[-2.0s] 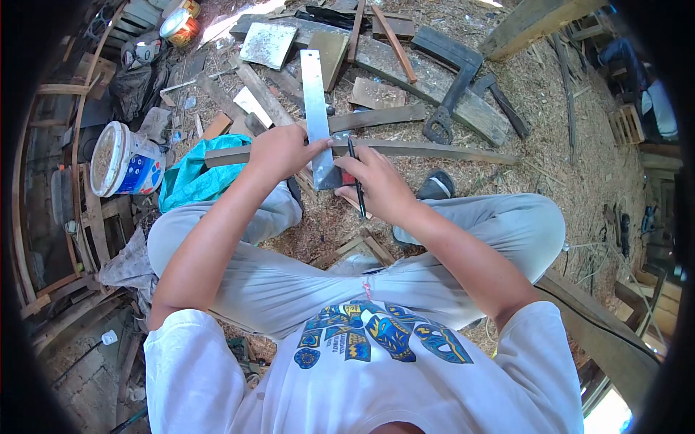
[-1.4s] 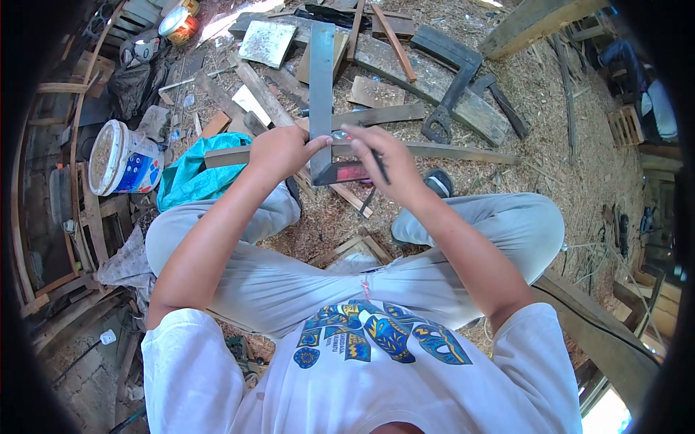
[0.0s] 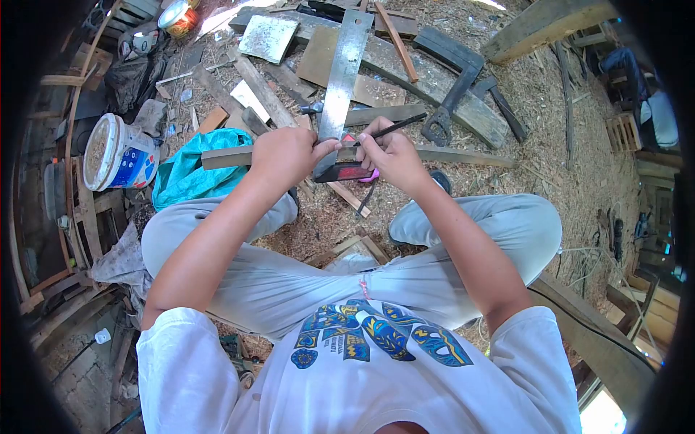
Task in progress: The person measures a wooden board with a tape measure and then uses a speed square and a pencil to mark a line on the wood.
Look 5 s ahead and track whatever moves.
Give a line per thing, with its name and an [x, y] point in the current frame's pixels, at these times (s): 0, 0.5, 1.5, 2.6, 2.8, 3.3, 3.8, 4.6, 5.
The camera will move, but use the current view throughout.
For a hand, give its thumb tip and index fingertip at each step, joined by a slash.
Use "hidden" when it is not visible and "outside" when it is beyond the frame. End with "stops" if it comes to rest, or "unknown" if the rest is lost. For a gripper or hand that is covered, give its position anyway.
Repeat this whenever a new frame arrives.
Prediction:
steel try square with black and red handle: [337, 103] [336, 104] [337, 105] [336, 106] [336, 106] [336, 106] [330, 106] [320, 121] [321, 112]
black pencil: [391, 128] [390, 129] [389, 129] [389, 129] [389, 129] [389, 129] [379, 171] [370, 179] [372, 172]
long narrow wooden board: [351, 153] [351, 154] [350, 154] [350, 154] [350, 154] [350, 154] [357, 149] [364, 148] [364, 140]
left hand: [341, 144]/[303, 155] [340, 144]/[303, 155] [340, 145]/[306, 154] [339, 145]/[305, 156] [340, 145]/[305, 155] [340, 145]/[305, 156] [336, 138]/[303, 151] [326, 125]/[298, 147] [330, 129]/[301, 141]
right hand: [360, 133]/[363, 138] [359, 133]/[362, 137] [359, 134]/[362, 138] [359, 132]/[362, 138] [358, 133]/[362, 137] [359, 134]/[362, 138] [360, 153]/[364, 146] [369, 170]/[360, 159] [374, 164]/[358, 148]

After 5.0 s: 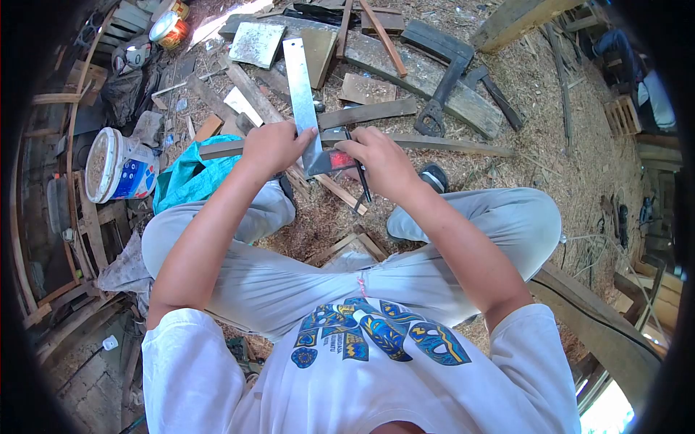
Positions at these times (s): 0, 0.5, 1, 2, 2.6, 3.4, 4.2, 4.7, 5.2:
steel try square with black and red handle: [305, 113] [317, 106] [318, 116] [318, 105] [314, 108] [303, 114] [269, 134] [282, 126] [290, 122]
black pencil: [359, 168] [362, 165] [362, 168] [359, 166] [354, 168] [339, 165] [308, 186] [322, 181] [323, 166]
long narrow wooden board: [350, 138] [351, 139] [353, 144] [350, 141] [342, 144] [332, 151] [293, 174] [306, 166] [329, 157]
left hand: [315, 129]/[289, 142] [319, 135]/[290, 144] [321, 143]/[289, 150] [322, 141]/[285, 150] [316, 147]/[282, 151] [306, 154]/[273, 159] [275, 179]/[250, 185] [286, 171]/[257, 179] [294, 160]/[269, 165]
right hand: [361, 161]/[344, 146] [362, 155]/[353, 142] [365, 158]/[355, 147] [350, 167]/[352, 141] [345, 166]/[346, 141] [337, 173]/[333, 144] [308, 193]/[295, 162] [317, 195]/[310, 158] [315, 177]/[317, 144]

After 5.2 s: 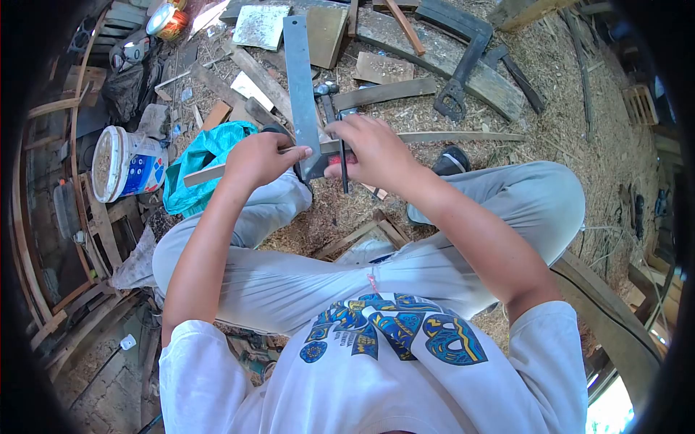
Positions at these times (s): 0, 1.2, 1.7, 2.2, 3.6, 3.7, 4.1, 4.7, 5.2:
black pencil: [342, 154] [353, 137] [358, 164] [360, 169] [357, 139] [357, 139] [356, 140] [348, 130] [349, 126]
long narrow wooden board: [347, 143] [340, 153] stops
left hand: [310, 148]/[282, 154] [313, 160]/[285, 167] [312, 156]/[283, 163] [311, 155]/[283, 162] [312, 157]/[282, 168] stops
right hand: [333, 166]/[334, 130] [330, 153]/[334, 147] [346, 180]/[337, 136] [349, 178]/[337, 142] [332, 153]/[338, 150] [332, 153]/[338, 149] [332, 155]/[336, 151] [330, 151]/[333, 148] [330, 144]/[337, 149]

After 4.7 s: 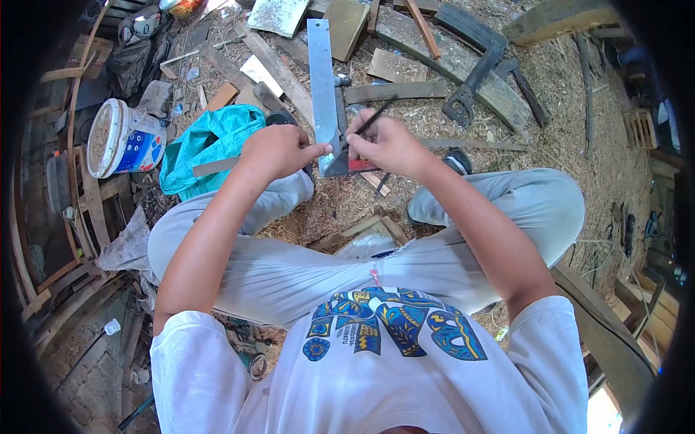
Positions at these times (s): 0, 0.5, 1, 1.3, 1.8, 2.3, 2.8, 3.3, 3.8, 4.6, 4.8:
steel try square with black and red handle: [324, 104] [323, 104] [324, 104] [324, 105] [323, 105] [324, 105] [323, 106] [324, 102] [350, 87] [443, 88] [432, 84]
black pencil: [369, 122] [369, 117] [369, 116] [370, 117] [368, 120] [373, 116] [367, 121] [372, 170] [387, 162] [467, 111] [456, 111]
long narrow wooden board: [353, 145] [353, 145] [353, 146] [352, 146] [352, 146] [354, 146] [354, 146] [357, 141] [365, 125] [380, 104] [381, 105]
left hand: [328, 147]/[296, 155] [329, 147]/[296, 155] [330, 148]/[297, 157] [330, 147]/[297, 156] [329, 148]/[296, 156] [328, 147]/[298, 153] [328, 148]/[297, 154] [328, 142]/[296, 150] [338, 112]/[297, 128] [327, 73]/[300, 86] [332, 76]/[304, 92]
right hand: [349, 140]/[351, 138] [348, 133]/[353, 139] [348, 132]/[350, 135] [348, 132]/[351, 134] [347, 138]/[351, 138] [351, 126]/[352, 127] [348, 137]/[349, 137] [351, 166]/[353, 137] [370, 158]/[371, 126] [435, 86]/[437, 87] [424, 88]/[426, 85]

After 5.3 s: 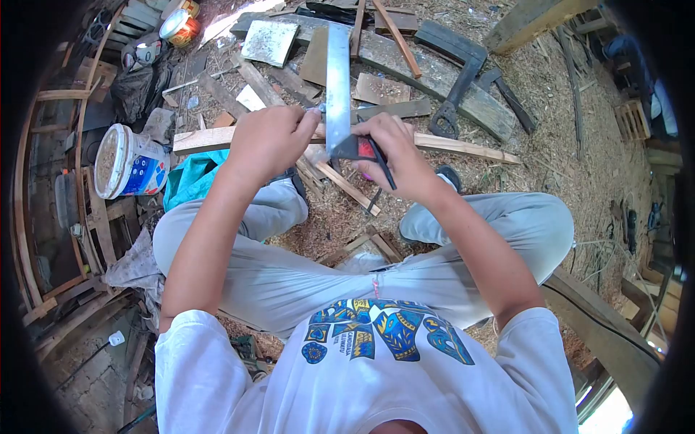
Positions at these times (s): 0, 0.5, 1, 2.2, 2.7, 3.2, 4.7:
steel try square with black and red handle: [339, 101] [312, 116] [316, 114] [317, 117] [317, 119] hidden [318, 120]
black pencil: [381, 163] [355, 176] [359, 172] [382, 146] stops
long narrow wooden board: [345, 133] [337, 144] [341, 141] [350, 146] [347, 147] hidden [346, 149]
left hand: [316, 114]/[295, 127] [318, 144]/[296, 136] [319, 143]/[297, 135] [320, 146]/[296, 142] [321, 148]/[296, 144] unknown
right hand: [358, 162]/[359, 129] [343, 185]/[333, 151] [343, 181]/[343, 149] [355, 147]/[360, 142] [351, 151]/[356, 148] stops

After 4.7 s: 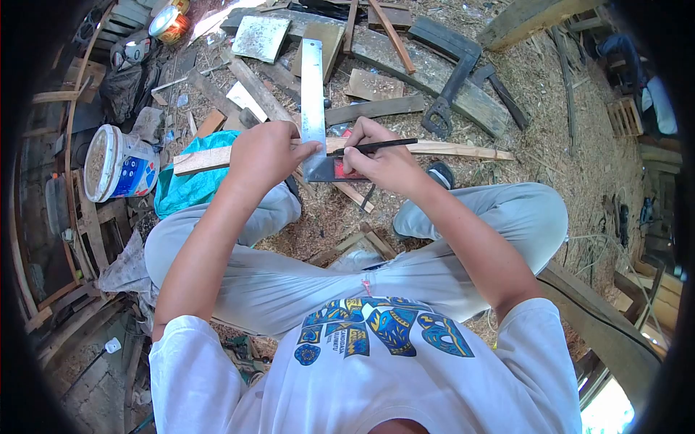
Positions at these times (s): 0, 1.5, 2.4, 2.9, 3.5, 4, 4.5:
steel try square with black and red handle: [313, 117] [320, 106] [315, 109] [315, 109] [316, 109] [316, 106] [321, 101]
black pencil: [375, 146] [377, 175] [361, 168] [360, 169] [360, 170] [358, 170] [372, 167]
right hand: [347, 150]/[352, 147] [352, 175]/[353, 143] [348, 172]/[344, 146] [348, 174]/[343, 148] [346, 175]/[342, 148] [348, 175]/[342, 148] [359, 171]/[362, 125]

